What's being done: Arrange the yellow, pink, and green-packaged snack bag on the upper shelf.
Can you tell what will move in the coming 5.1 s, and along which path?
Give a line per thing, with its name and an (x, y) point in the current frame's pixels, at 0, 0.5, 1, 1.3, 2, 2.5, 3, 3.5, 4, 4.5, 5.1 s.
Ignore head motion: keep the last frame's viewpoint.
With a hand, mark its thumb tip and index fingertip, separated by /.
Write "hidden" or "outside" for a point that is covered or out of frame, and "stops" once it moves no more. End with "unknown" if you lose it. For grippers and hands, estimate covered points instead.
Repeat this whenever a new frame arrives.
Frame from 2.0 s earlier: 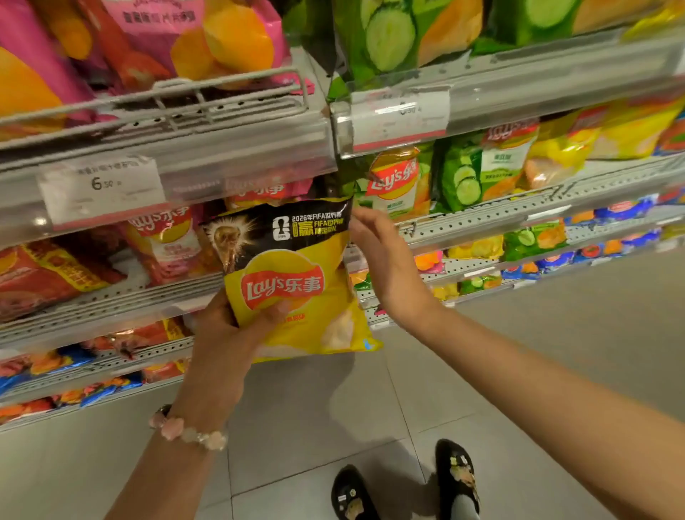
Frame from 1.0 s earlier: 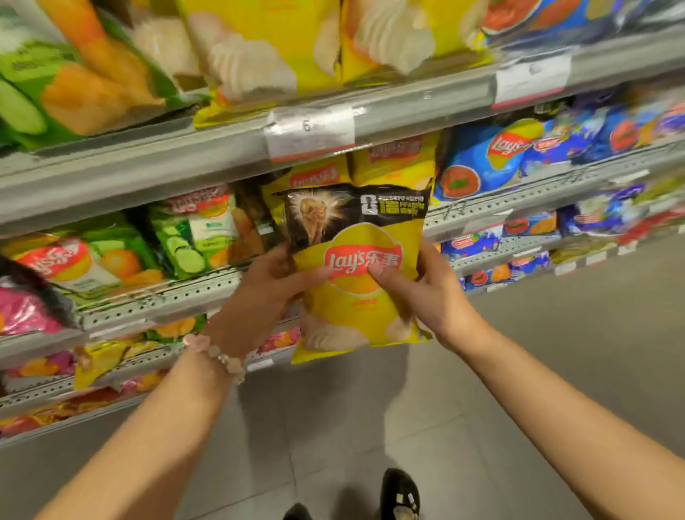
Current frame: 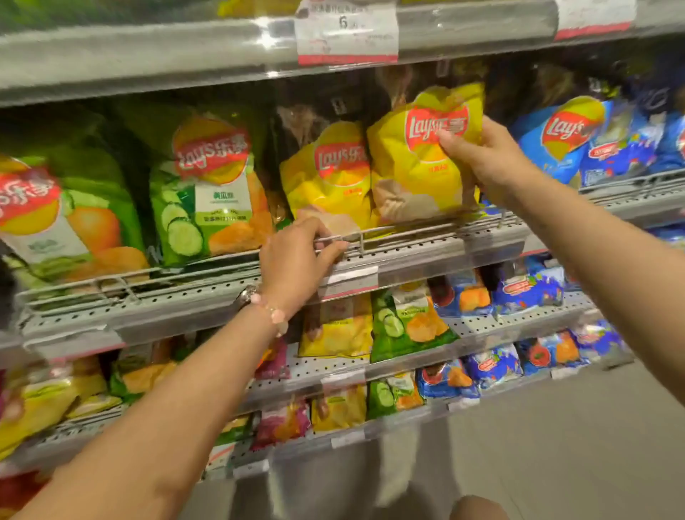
green cucumber Lay's bag: (409, 319) (409, 319) (409, 319) (409, 319) (403, 308) (399, 310) (358, 330) (305, 338) (252, 338) stops
pink tomato Lay's bag: (273, 359) (273, 359) (273, 359) (273, 359) (273, 359) (273, 359) (258, 339) (226, 352) (165, 370) (174, 365) (181, 359)
left hand: (347, 238)/(328, 241) (349, 235)/(329, 235) (350, 280)/(341, 243) (354, 357)/(352, 328) (331, 377)/(335, 314) (315, 358)/(288, 315) (257, 336)/(236, 342) (188, 345)/(192, 362) (124, 372)/(125, 394) (135, 357)/(127, 380) (91, 385)/(42, 374)
right hand: (437, 137)/(437, 125) (454, 165)/(481, 144) (460, 228)/(489, 192) (420, 314)/(427, 291) (411, 306)/(413, 301) (425, 300)/(420, 297) (383, 317)/(381, 310) (331, 313)/(331, 303) (276, 319)/(274, 316) (173, 345)/(223, 313) (179, 353)/(191, 345)

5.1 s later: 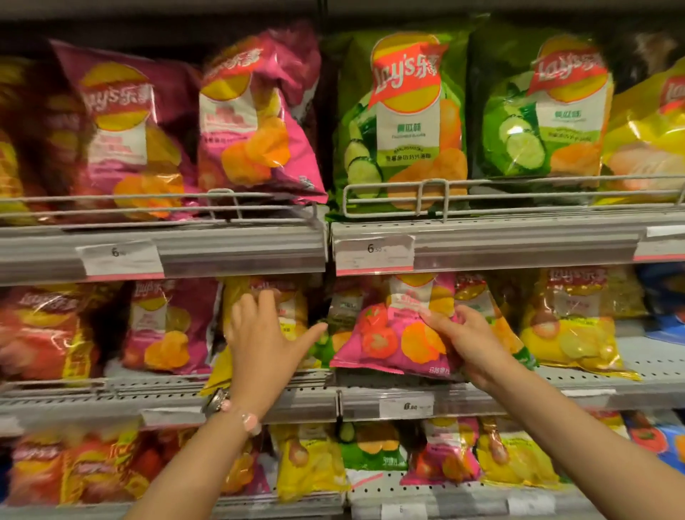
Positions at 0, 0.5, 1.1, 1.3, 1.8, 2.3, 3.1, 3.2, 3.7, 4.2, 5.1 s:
pink tomato Lay's bag: (398, 327) (386, 323) (351, 317) (317, 317) (309, 311) (261, 325) stops
yellow classic Lay's bag: (273, 322) (269, 319) (224, 331) (215, 331) (245, 331) (376, 339) (654, 322) (668, 316) (646, 313) (652, 309) (657, 315)
left hand: (325, 328)/(278, 306) (280, 333)/(218, 309) (222, 343)/(174, 296) (209, 344)/(162, 294) (241, 353)/(199, 312) (385, 364)/(334, 309) (537, 428)/(509, 320) (524, 421)/(512, 319) (511, 410)/(507, 321) (509, 408)/(516, 329) outside/(526, 462)
right hand: (416, 312)/(419, 310) (397, 309)/(400, 300) (365, 298)/(370, 289) (320, 293)/(333, 289) (289, 315)/(307, 301) (380, 326)/(391, 303) (680, 296)/(681, 290) outside (668, 295)/(675, 297) (681, 312)/outside (607, 436)/(628, 416)

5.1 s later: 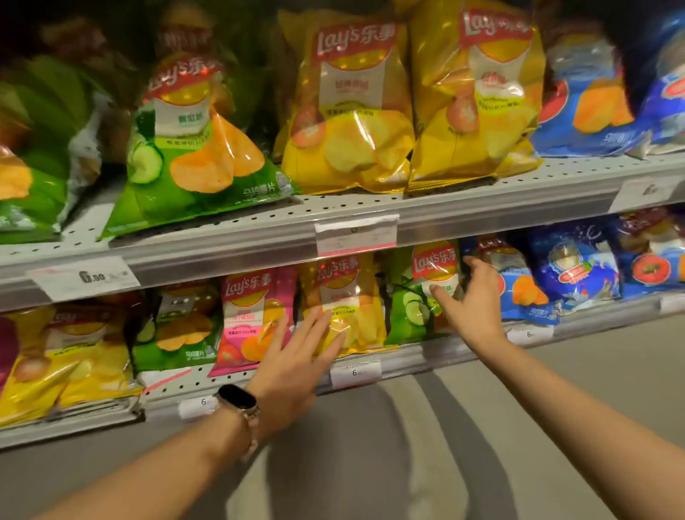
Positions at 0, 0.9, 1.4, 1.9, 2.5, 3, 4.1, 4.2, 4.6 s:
green cucumber Lay's bag: (421, 293) (427, 289) (417, 294) (361, 309) (265, 323) (234, 326) (202, 321) stops
pink tomato Lay's bag: (253, 319) (253, 319) (253, 319) (261, 315) (164, 328) (115, 344) (153, 340) (153, 341) (168, 336)
yellow classic Lay's bag: (70, 359) (70, 359) (70, 359) (70, 359) (70, 359) (70, 359) (70, 356) (72, 355) (48, 365)
left hand: (303, 398)/(336, 329) (293, 389)/(326, 332) (305, 356)/(281, 296) (264, 331)/(237, 326) (159, 326)/(132, 318) (113, 343)/(78, 347) (66, 358)/(23, 374) (70, 357)/(48, 371) (26, 373)/(23, 365)
right hand: (432, 287)/(462, 263) (420, 286)/(449, 267) (414, 282)/(446, 268) (360, 303)/(405, 277) (272, 302)/(312, 292) (241, 318)/(281, 303) (158, 331)/(172, 318) (159, 331)/(172, 318) (173, 322)/(193, 314)

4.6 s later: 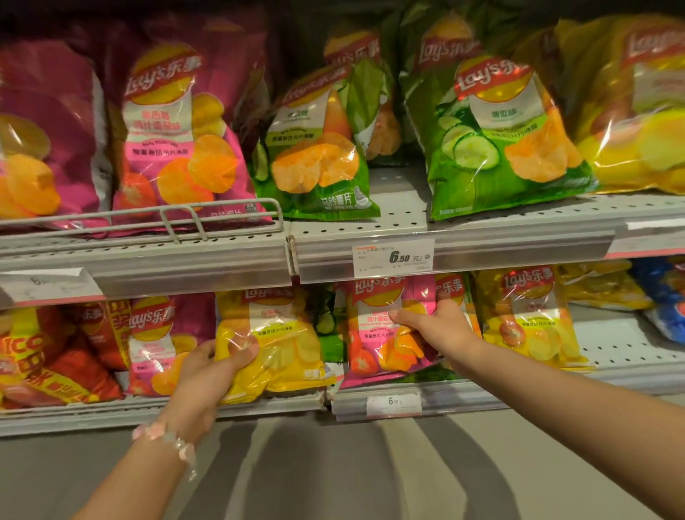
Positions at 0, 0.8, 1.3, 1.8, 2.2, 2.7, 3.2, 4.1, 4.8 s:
pink tomato Lay's bag: (387, 327) (312, 330) (320, 329) (281, 314) (301, 330) (270, 331) (273, 338) (273, 338) hidden
yellow classic Lay's bag: (270, 343) (231, 347) (246, 346) (348, 343) (404, 332) (418, 330) (483, 328) (640, 313) (622, 311)
left hand: (258, 348)/(244, 341) (200, 351)/(217, 335) (218, 346)/(231, 331) (332, 342)/(327, 323) (333, 348)/(260, 326) (291, 346)/(233, 334) (477, 293)/(439, 288) (651, 326)/(611, 305) (617, 331)/(575, 287)
right hand: (388, 315)/(399, 309) (304, 316)/(322, 335) (301, 311)/(327, 320) (347, 313)/(361, 293) (411, 307)/(418, 281) (426, 309)/(431, 282) (502, 307)/(498, 281) (661, 287)/(642, 272) (645, 329)/(640, 273)

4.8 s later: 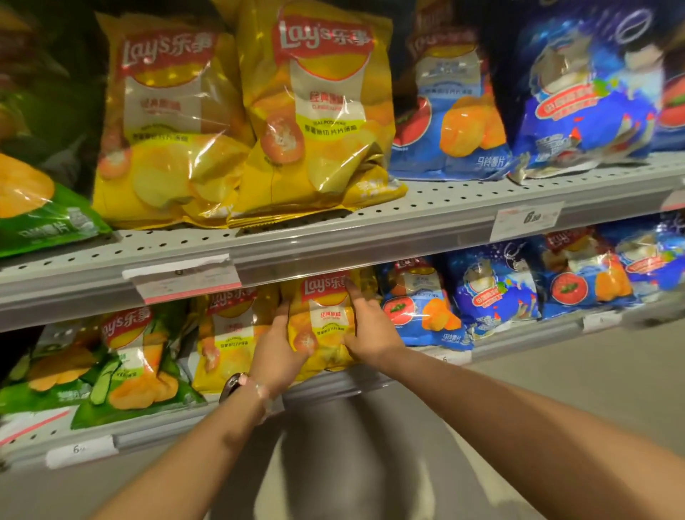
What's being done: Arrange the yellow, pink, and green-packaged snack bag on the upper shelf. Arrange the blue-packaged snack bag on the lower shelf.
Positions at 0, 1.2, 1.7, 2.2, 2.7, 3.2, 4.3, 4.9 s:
yellow classic Lay's bag: (326, 319) (322, 332) stops
dark blue cartoon snack bag: (492, 289) (529, 282) (518, 285) (534, 273) (524, 274) (544, 273) (581, 274) (630, 262)
blue Lay's bag: (581, 273) (599, 269) (592, 273) (587, 278) (544, 275) hidden (512, 286) (575, 269)
left hand: (313, 343)/(288, 298) (507, 282)/(481, 299) (513, 290)/(464, 293) (514, 273)/(495, 283) (500, 265)/(472, 258) (536, 270)/(491, 274) (509, 324)/(502, 273) (590, 292)/(563, 266)
right hand: (343, 335)/(347, 278) (585, 258)/(601, 236) (585, 264)/(588, 266) (600, 256)/(592, 258) (531, 274)/(521, 271) (560, 238)/(542, 249) (586, 268)/(580, 244) (643, 261)/(624, 241)

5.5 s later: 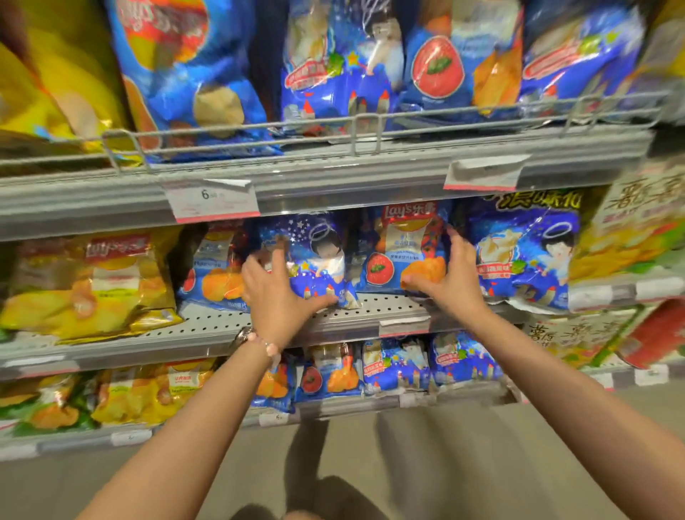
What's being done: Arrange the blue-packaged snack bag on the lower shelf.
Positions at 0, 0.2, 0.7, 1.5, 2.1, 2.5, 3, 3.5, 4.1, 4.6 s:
dark blue cartoon snack bag: (307, 259) (309, 261) (311, 264) (257, 279) (252, 277) (315, 268) (409, 257) (406, 259) (421, 260) (421, 260)
blue Lay's bag: (404, 249) (403, 250) (405, 251) (364, 256) (327, 261) (320, 263) (311, 266) (311, 263) (318, 262) (318, 262)
left hand: (338, 299)/(284, 251) (342, 295)/(284, 248) (323, 277)/(269, 248) (250, 286)/(196, 254) (245, 288)/(192, 249) (314, 280)/(269, 240) (351, 302)/(334, 236) (353, 304)/(337, 235) (401, 213)/(388, 183) (374, 89)/(280, 9)
right hand: (405, 279)/(444, 229) (402, 274)/(449, 227) (405, 269)/(442, 235) (366, 262)/(394, 230) (318, 261)/(346, 236) (319, 258)/(342, 228) (425, 237)/(443, 212) (423, 250)/(444, 237) (462, 168)/(453, 150) (441, 87)/outside

